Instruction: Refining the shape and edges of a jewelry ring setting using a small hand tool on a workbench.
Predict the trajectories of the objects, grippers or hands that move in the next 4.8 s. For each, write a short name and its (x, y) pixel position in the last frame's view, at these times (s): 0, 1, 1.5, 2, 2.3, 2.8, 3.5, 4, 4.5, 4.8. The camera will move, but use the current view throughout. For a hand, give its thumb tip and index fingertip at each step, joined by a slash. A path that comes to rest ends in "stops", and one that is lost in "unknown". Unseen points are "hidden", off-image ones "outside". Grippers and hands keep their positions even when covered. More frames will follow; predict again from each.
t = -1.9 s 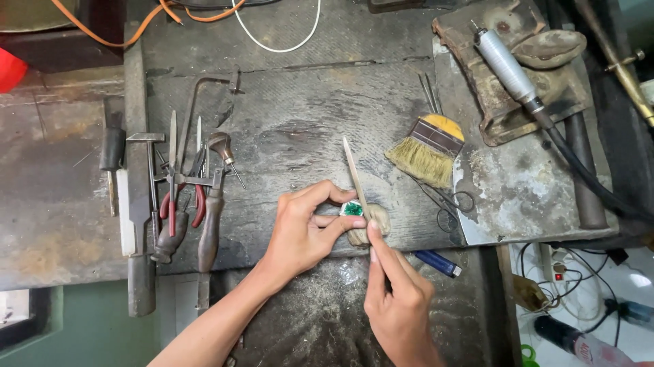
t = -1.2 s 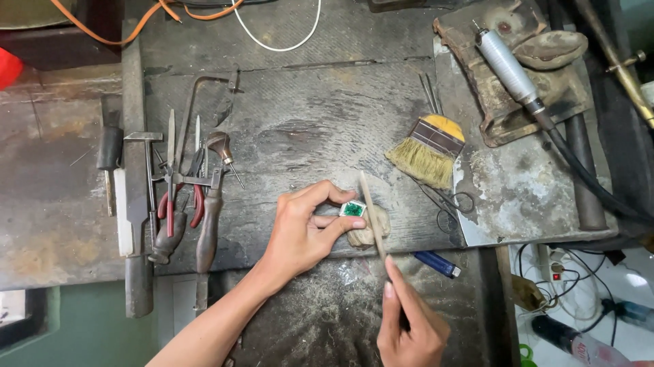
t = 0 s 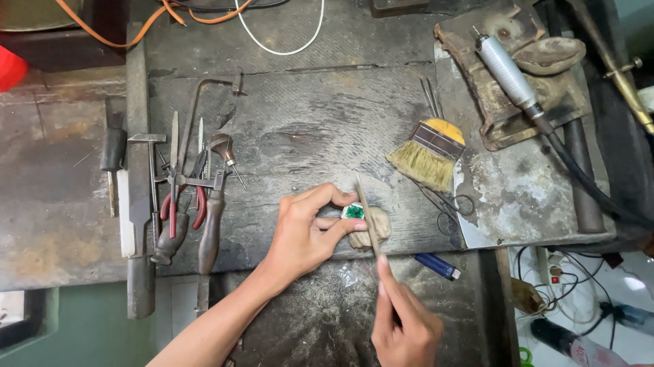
slim metal hand file: (375, 243) (397, 243) (396, 245) (405, 248) (438, 256) (375, 252) (373, 249) (372, 247) (368, 224) (372, 238)
left hand: (365, 223)/(348, 213) (368, 229)/(343, 211) (368, 220)/(366, 200) (365, 221)/(363, 191) (365, 222)/(362, 196) (366, 223)/(361, 196) (365, 226)/(357, 203) (361, 222)/(353, 206) stops
right hand: (380, 282)/(381, 259) (406, 288)/(412, 269) (400, 288)/(407, 267) (401, 303)/(411, 270) (421, 308)/(411, 276) (381, 300)/(389, 270) (378, 288)/(379, 263) (375, 281)/(378, 258) (372, 269)/(376, 243) (376, 275)/(377, 251)

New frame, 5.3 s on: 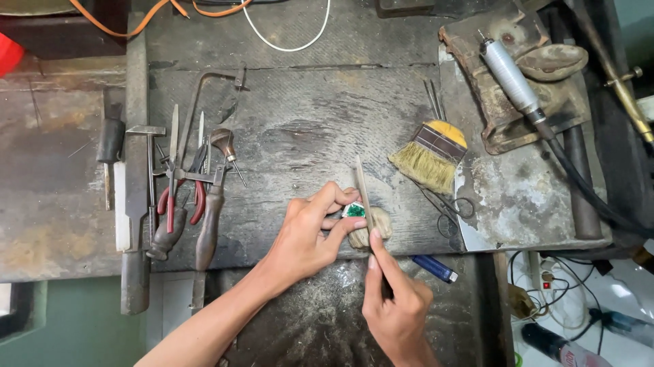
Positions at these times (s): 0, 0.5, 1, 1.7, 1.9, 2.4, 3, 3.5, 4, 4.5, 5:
slim metal hand file: (370, 221) (368, 215) (371, 227) (370, 225) (372, 235) (372, 246) (368, 210) (371, 212) (370, 215) (374, 232) (401, 215)
right hand: (374, 264)/(377, 240) (371, 260)/(376, 236) (372, 269)/(378, 246) (371, 262)/(376, 238) (373, 274)/(378, 251) (373, 279)/(379, 256) (371, 259)/(375, 234) (375, 257)/(380, 232) (373, 263)/(376, 236) (374, 276)/(379, 251) (395, 254)/(405, 229)

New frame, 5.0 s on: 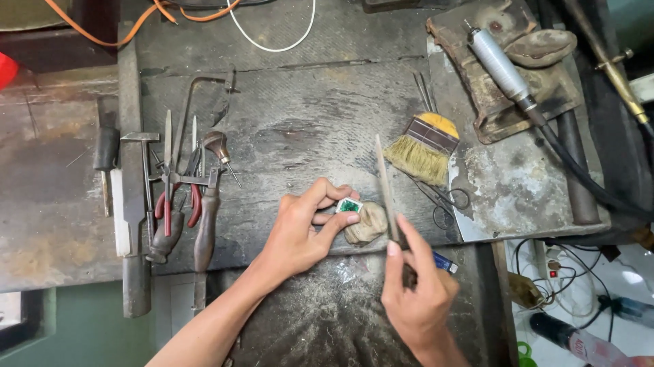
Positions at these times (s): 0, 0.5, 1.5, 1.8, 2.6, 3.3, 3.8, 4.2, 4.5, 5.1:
silver ring with green stone: (349, 206) (349, 205) (357, 217) (355, 223) (354, 227) (356, 225) (358, 205) (363, 203) (371, 198) (368, 198)
slim metal hand file: (390, 209) (397, 213) (393, 219) (393, 219) (393, 219) (397, 219) (404, 238) (411, 239) (399, 242) (387, 236)
yellow bristle brush: (425, 148) (425, 148) (463, 185) (449, 224) (428, 148) stops
left hand: (356, 217)/(347, 203) (354, 215)/(358, 193) (357, 230)/(369, 205) (368, 248)/(363, 190) (372, 256)/(353, 202) (371, 247)/(352, 194) (364, 220)/(360, 185) (368, 221)/(365, 185) (375, 215)/(378, 183) (375, 215)/(372, 185)
right hand: (388, 249)/(397, 223) (407, 246)/(413, 229) (445, 205)/(530, 164) (439, 239)/(522, 216) (450, 194)/(472, 171) (402, 255)/(412, 237) (414, 268)/(418, 239) (418, 277)/(420, 250) (401, 284)/(410, 260) (394, 273)/(395, 252)

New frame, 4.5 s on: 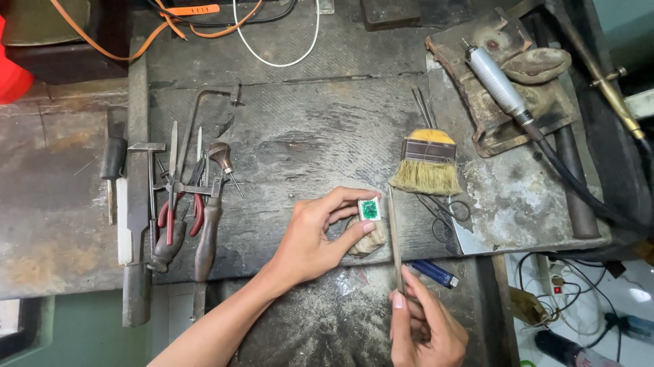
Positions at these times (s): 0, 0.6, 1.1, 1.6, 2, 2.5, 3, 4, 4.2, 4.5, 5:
slim metal hand file: (396, 253) (384, 247) (383, 250) (381, 246) (383, 250) (382, 233) (382, 241) (389, 221) (386, 235) (385, 245) (390, 242)
right hand: (399, 295)/(408, 271) (392, 284)/(392, 263) (389, 285)/(390, 264) (388, 285)/(391, 262) (389, 286)/(391, 265) (387, 273)/(390, 251) (388, 281)/(392, 259) (392, 260)/(397, 238) (391, 275)/(396, 252) (390, 283)/(395, 262) (394, 279)/(399, 257)

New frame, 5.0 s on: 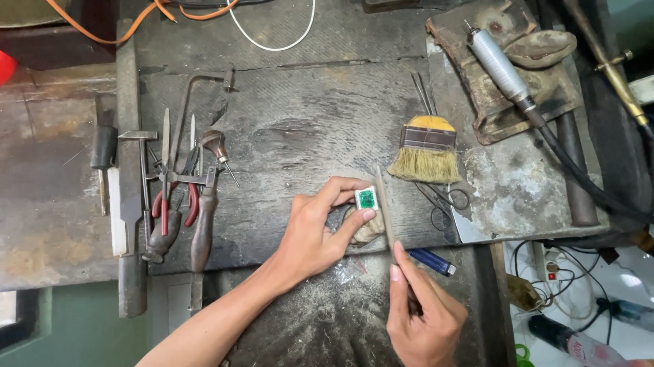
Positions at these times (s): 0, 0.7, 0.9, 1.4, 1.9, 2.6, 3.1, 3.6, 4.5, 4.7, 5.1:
silver ring with green stone: (366, 199) (364, 199) (363, 199) (362, 199) (364, 198) (363, 199) (362, 198) (364, 201) (357, 205) (355, 210) (365, 197)
slim metal hand file: (390, 232) (383, 237) (380, 221) (382, 233) (377, 198) (378, 203) (377, 208) (392, 234) (393, 235) (392, 238) (399, 238)
left hand: (373, 213)/(367, 188) (372, 212)/(367, 186) (372, 212)/(367, 188) (371, 212)/(366, 187) (371, 211)/(367, 188) (372, 212)/(366, 189) (370, 212)/(365, 190) (371, 216)/(365, 190) (375, 222)/(357, 184) (376, 224)/(354, 202) (396, 222)/(376, 179)
right hand: (394, 269)/(399, 247) (387, 273)/(391, 251) (383, 263)/(387, 240) (382, 269)/(388, 246) (379, 238)/(382, 216) (381, 242)/(383, 221) (380, 244)/(384, 222) (387, 268)/(402, 242) (385, 269)/(401, 247) (387, 270)/(401, 247) (395, 270)/(411, 249)

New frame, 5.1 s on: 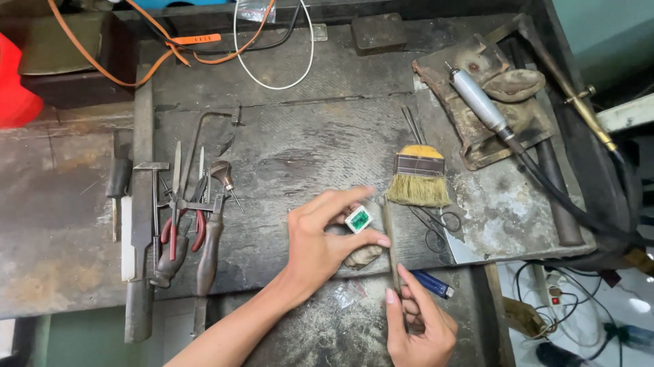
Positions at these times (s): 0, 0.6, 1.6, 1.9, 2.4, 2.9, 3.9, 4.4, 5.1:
slim metal hand file: (393, 259) (401, 255) (387, 251) (383, 255) stops
left hand: (389, 242)/(369, 203) (370, 229)/(369, 206) (368, 236)/(367, 208) (368, 235)/(365, 211) (367, 235)/(362, 219) (368, 236)/(363, 213) stops
right hand: (391, 291)/(405, 269) (397, 296)/(413, 275) (395, 291)/(396, 268) (389, 292)/(391, 270) stops

